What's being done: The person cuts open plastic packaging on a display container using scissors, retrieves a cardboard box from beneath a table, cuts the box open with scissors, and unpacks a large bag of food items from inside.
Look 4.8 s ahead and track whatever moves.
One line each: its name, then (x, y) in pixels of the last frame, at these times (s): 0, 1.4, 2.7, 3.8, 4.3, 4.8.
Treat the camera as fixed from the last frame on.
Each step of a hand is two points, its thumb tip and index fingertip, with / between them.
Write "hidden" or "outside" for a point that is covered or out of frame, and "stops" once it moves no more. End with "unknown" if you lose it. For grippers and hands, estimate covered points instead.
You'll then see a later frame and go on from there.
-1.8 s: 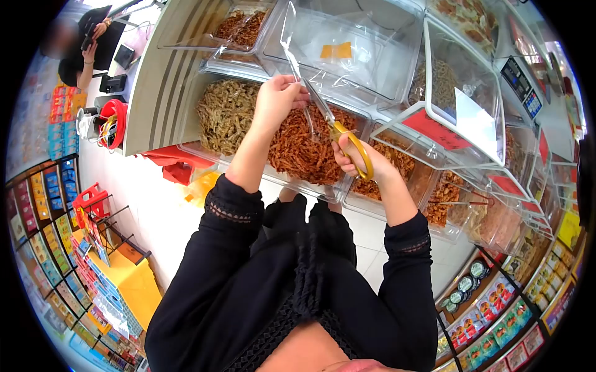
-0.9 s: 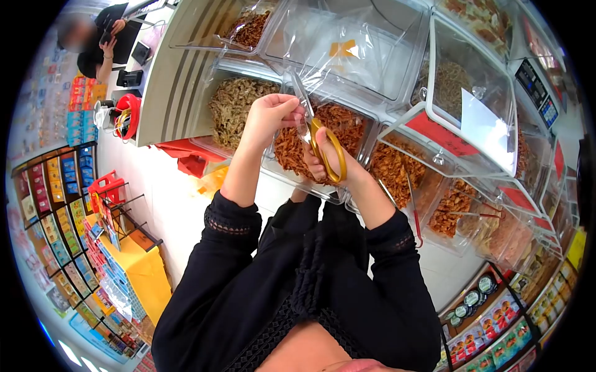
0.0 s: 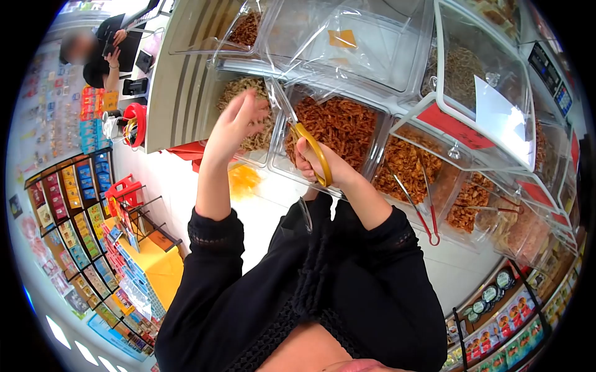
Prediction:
gold-handled scissors: (296, 127) (283, 124) (267, 140) (263, 140) (265, 136) (264, 133)
clear plastic liner bag with orange label: (340, 41) (336, 43) (320, 50) (328, 49) (329, 46) (334, 46)
clear plastic strip: (305, 212) (262, 113) hidden (250, 131) (268, 158) (238, 124)
left hand: (258, 99)/(264, 95) (252, 96)/(257, 99) (226, 114)/(230, 112) (241, 118)/(243, 121) (256, 145)/(258, 146) (217, 106)/(227, 103)
right hand: (300, 139)/(297, 154) (285, 133)/(289, 152) (264, 160)/(268, 162) (264, 149)/(271, 168) (267, 141)/(271, 162) (266, 141)/(275, 159)

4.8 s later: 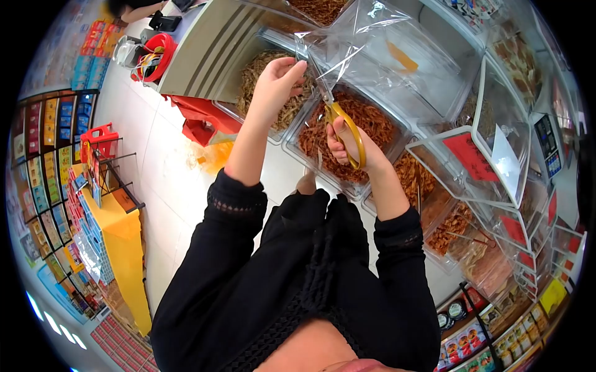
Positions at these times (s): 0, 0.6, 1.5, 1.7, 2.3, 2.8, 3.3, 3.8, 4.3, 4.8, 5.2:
gold-handled scissors: (333, 107) (333, 116) (341, 111) (339, 110) (377, 159) (344, 173) (260, 148) (180, 125) (176, 127) (179, 132) (143, 101)
clear plastic strip: (308, 88) (308, 83) (309, 83) (310, 85) (173, 130) (131, 162) (141, 136) (146, 123) (150, 115) (186, 120) (180, 121)
left hand: (296, 62)/(299, 65) (300, 64)/(300, 66) (326, 98)/(318, 89) (327, 98)/(318, 90) (176, 151)/(184, 145) (96, 192)/(100, 189) (95, 157)/(97, 160) (128, 119)/(128, 117) (147, 114)/(146, 111) (190, 126)/(186, 129) (179, 134)/(180, 131)
right hand: (339, 115)/(330, 135) (344, 123)/(325, 139) (344, 120)/(338, 140) (341, 116)/(337, 140) (386, 177)/(367, 177) (357, 191)/(343, 190) (261, 154)/(267, 166) (174, 122)/(185, 140) (172, 123)/(180, 141) (175, 129)/(182, 146) (146, 109)/(145, 95)

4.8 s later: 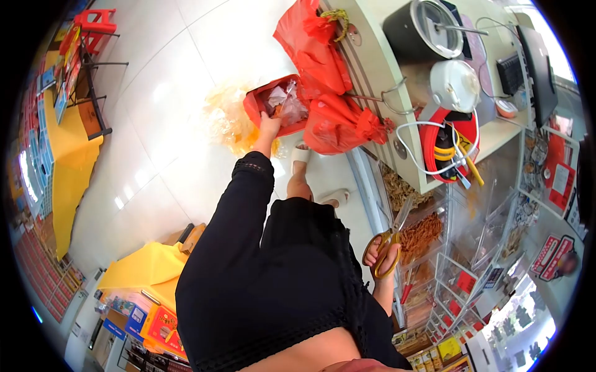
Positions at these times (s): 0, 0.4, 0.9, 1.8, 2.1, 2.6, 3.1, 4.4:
gold-handled scissors: (392, 235) (460, 272) (510, 126) (489, 151) (489, 151) (489, 151) (489, 151) hidden
clear plastic strip: (277, 104) (288, 117) (296, 124) hidden hidden hidden hidden hidden
left hand: (281, 119)/(265, 112) (278, 134)/(277, 128) (284, 151)/(285, 146) (445, 275)/(441, 273) (512, 238)/(519, 231) (515, 198)/(518, 197) (517, 204)/(520, 201) (494, 199)/(493, 195)
right hand: (402, 243)/(378, 243) (451, 272)/(463, 264) (489, 159)/(491, 157) (497, 268)/(507, 262) (489, 261)/(489, 255) (495, 256)/(494, 248) (483, 235)/(486, 228) (485, 225)/(486, 223)

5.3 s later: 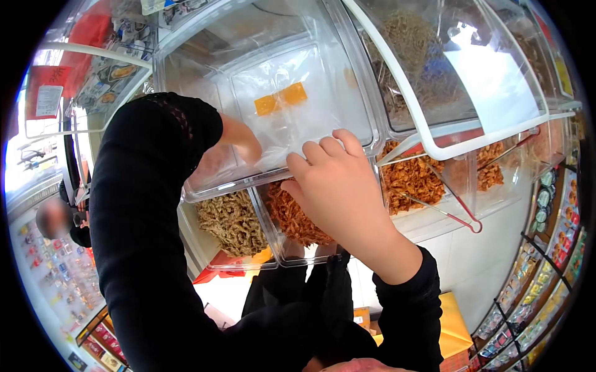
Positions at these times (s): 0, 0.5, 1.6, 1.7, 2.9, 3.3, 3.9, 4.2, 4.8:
clear plastic liner bag with orange label: (280, 99) (297, 97) (284, 113) (288, 114) (280, 99) (278, 98) (278, 98) (278, 98) hidden
left hand: (244, 155)/(249, 156) (302, 112)/(304, 109) (225, 172)/(223, 166) (239, 149)/(237, 142) (230, 78)/(224, 69) (202, 73)/(206, 51) (235, 345)/(233, 339) (292, 341)/(293, 335) (307, 371)/(306, 370)
right hand: (296, 184)/(301, 168) (324, 176)/(317, 157) (322, 185)/(332, 154) (321, 196)/(327, 164) (359, 312)/(358, 307) (371, 315)/(370, 310) (355, 326)/(353, 321) (291, 346)/(290, 341) outside

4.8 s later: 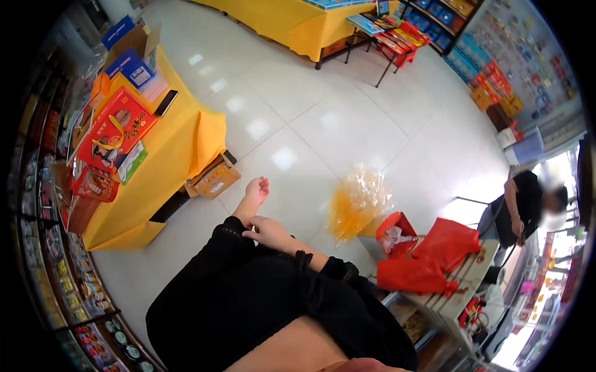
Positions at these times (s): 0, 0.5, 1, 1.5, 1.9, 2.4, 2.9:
yellow tablecloth: (172, 149) (172, 149) (172, 149) (172, 149) (172, 149) (172, 149) (175, 119)
left hand: (262, 179)/(263, 176) (270, 119)/(271, 120) (216, 78)/(217, 80) (228, 81)/(230, 82) (222, 48)/(222, 50) (247, 56)/(249, 60) (244, 84)/(245, 89)
right hand: (246, 233)/(249, 228) (255, 106)/(256, 107) (289, 56)/(288, 58) (187, 31)/(188, 32) (196, 47)/(198, 48) (195, 83)/(195, 85) (191, 91)/(189, 96)

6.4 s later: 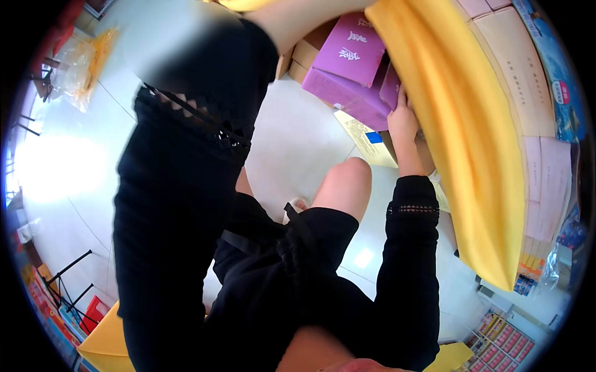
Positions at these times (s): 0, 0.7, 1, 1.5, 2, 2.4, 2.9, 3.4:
yellow tablecloth: (452, 121) (363, 33) (363, 33) (363, 33) (398, 59) (403, 54) (382, 55) (382, 55)
purple box: (352, 70) (397, 135) (398, 163) (388, 160) (388, 150) (388, 143) (396, 128) (396, 128)
left hand: outside (395, 119)/(385, 86) (402, 128)/(404, 113) (349, 134)/(344, 108) (342, 51)/(337, 36) (336, 33)/(329, 20) (318, 34)/(309, 21) (319, 41)/(310, 27)
right hand: (395, 108)/(403, 86) (428, 143)/(434, 131) (436, 167)/(444, 157) (421, 166)/(424, 160) (419, 169)/(425, 160) (419, 172)/(429, 157) (375, 162)/(373, 149) (368, 75)/(381, 76)

